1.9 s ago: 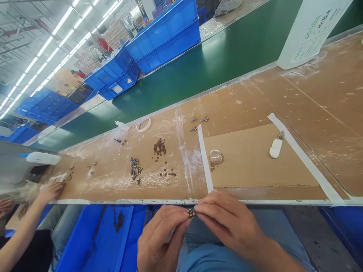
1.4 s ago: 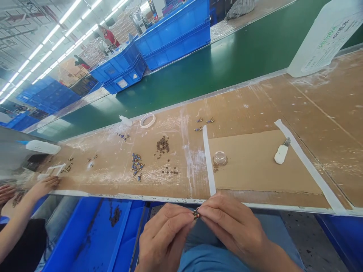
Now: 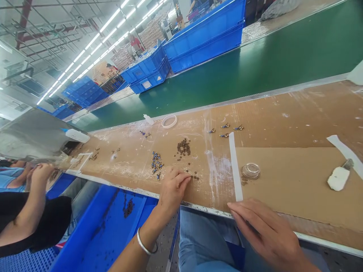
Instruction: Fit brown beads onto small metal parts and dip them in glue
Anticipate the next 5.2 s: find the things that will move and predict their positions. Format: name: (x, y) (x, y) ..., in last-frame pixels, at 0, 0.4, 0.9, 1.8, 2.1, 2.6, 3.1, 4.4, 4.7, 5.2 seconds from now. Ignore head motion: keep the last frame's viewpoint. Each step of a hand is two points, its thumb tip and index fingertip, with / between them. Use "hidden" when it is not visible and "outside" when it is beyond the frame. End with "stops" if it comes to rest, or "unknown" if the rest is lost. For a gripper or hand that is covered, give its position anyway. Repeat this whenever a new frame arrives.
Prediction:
left hand: (188, 176)/(192, 176) (195, 170)/(195, 175) (192, 185)/(196, 188) (188, 190)/(193, 188) (190, 189)/(194, 186) (198, 178)/(199, 181) (198, 187)/(203, 184) (198, 184)/(203, 183) (178, 181)/(183, 179) (158, 176)/(159, 177)
right hand: (238, 212)/(229, 207) (240, 211)/(231, 206) (239, 210)/(231, 205) (238, 210)/(230, 204) (237, 211)/(230, 206) (238, 210)/(230, 205) (239, 209)/(231, 204) (239, 209)/(230, 204) (240, 211)/(232, 206) (243, 220)/(232, 210)

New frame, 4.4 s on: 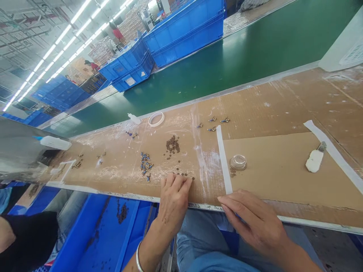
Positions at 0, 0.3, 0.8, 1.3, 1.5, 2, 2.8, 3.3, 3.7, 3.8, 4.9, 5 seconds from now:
small metal part with blue tip: (148, 178) (148, 178) (148, 178) (160, 171) (188, 170) (235, 155) (243, 151) (182, 176) (185, 180) (185, 179) (187, 178) (188, 178)
left hand: (189, 183)/(194, 180) (168, 182)/(173, 179) (148, 179)/(149, 179) (160, 172)/(160, 168) (185, 170)/(181, 165) (230, 159)/(225, 157) (237, 154)/(233, 155) (181, 175)/(175, 174) (182, 181)/(179, 181) stops
right hand: (228, 204)/(220, 199) (229, 205)/(221, 202) (232, 215)/(222, 206) unknown

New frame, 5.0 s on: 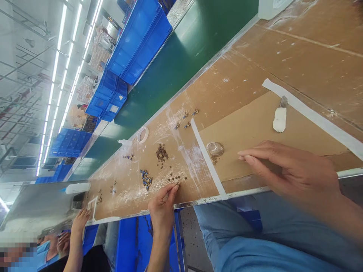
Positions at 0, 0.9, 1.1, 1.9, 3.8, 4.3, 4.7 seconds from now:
small metal part with blue tip: (178, 183) (179, 190) (189, 199) (204, 209) (176, 126) stops
small metal part with blue tip: hidden hidden hidden hidden hidden (145, 184) (158, 174)
left hand: (177, 187)/(177, 187) (177, 193)/(177, 191) (188, 205)/(185, 201) (198, 223)/(201, 222) (146, 182)/(145, 181) (144, 178)/(144, 180) (155, 174)/(155, 172)
right hand: (249, 154)/(241, 155) (262, 165)/(250, 161) (222, 203)/(214, 201) (210, 220)/(203, 216) (231, 192)/(224, 183) (238, 189)/(229, 181) (252, 168)/(241, 166)

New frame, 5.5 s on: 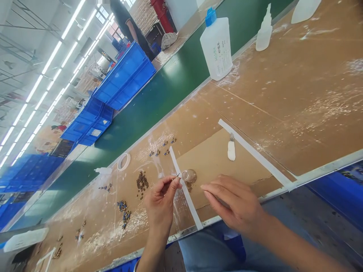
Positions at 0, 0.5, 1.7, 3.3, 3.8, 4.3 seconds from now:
small metal part with blue tip: (179, 175) (173, 178) (164, 208) (169, 136) stops
small metal part with blue tip: hidden hidden hidden hidden (121, 211) (130, 206)
left hand: (179, 179)/(176, 177) (173, 183)/(170, 181) (163, 213)/(162, 212) (110, 205)/(108, 212) (120, 201)/(121, 201) (125, 202)/(126, 203)

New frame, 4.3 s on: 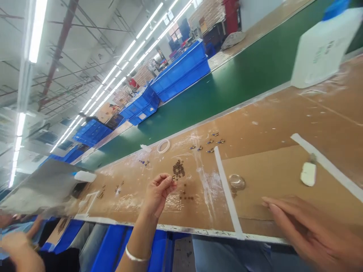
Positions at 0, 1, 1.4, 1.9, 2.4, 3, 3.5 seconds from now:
small metal part with blue tip: (174, 181) (226, 175) (214, 175) (190, 196) (192, 195) (192, 195) (194, 181)
left hand: (173, 176)/(170, 177) (227, 176)/(230, 175) (216, 178)/(216, 175) (188, 200)/(190, 198) (189, 197)/(193, 197) (190, 196)/(194, 198) (196, 180)/(194, 178)
right hand: (271, 210)/(265, 202) (278, 203)/(275, 198) (282, 204)/(278, 198) (278, 206)/(270, 200) (275, 204)/(268, 200) (275, 204)/(269, 201) (278, 206)/(270, 201)

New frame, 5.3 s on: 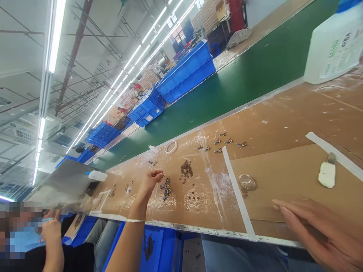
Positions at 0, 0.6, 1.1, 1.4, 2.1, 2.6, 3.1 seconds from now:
small metal part with blue tip: (163, 175) (228, 175) (242, 173) (243, 173) (196, 194) (198, 194) (200, 193)
left hand: (167, 170)/(165, 172) (228, 173)/(223, 174) (238, 175)/(234, 173) (238, 176)/(236, 174) (195, 196)/(193, 195) (198, 195)/(197, 195) (199, 195)/(198, 195)

